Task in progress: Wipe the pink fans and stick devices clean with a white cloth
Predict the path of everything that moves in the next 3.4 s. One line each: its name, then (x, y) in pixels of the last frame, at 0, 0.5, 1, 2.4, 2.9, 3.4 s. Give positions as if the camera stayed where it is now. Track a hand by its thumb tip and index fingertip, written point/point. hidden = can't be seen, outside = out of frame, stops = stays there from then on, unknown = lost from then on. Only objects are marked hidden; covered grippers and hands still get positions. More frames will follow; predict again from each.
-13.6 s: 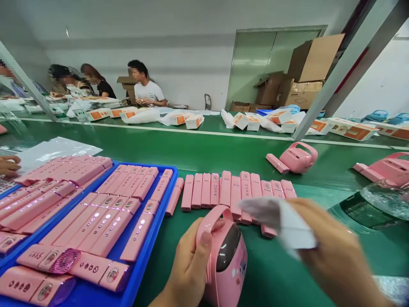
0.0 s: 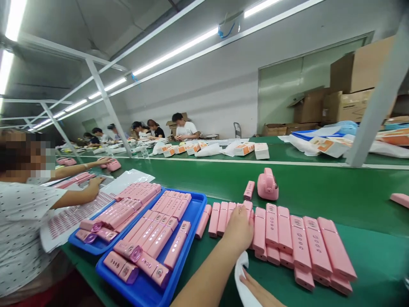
white cloth: hidden hidden (289, 262) (300, 267) (248, 256) (294, 267)
pink stick device: (177, 244) (177, 244) (242, 258) (252, 267) (257, 271) (262, 275)
left hand: (249, 219)/(248, 207) (179, 239)/(180, 238) (244, 240)/(249, 234) (251, 252)/(261, 271) unknown

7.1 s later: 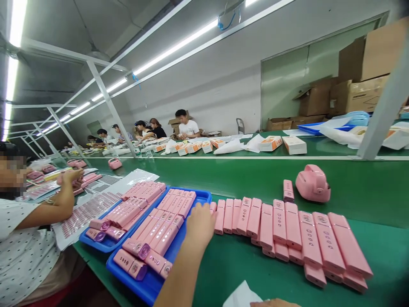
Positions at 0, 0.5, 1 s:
pink stick device: (165, 238) (177, 230) (239, 249)
left hand: (214, 213)/(209, 211) (179, 230)/(176, 228) (259, 242)/(251, 239)

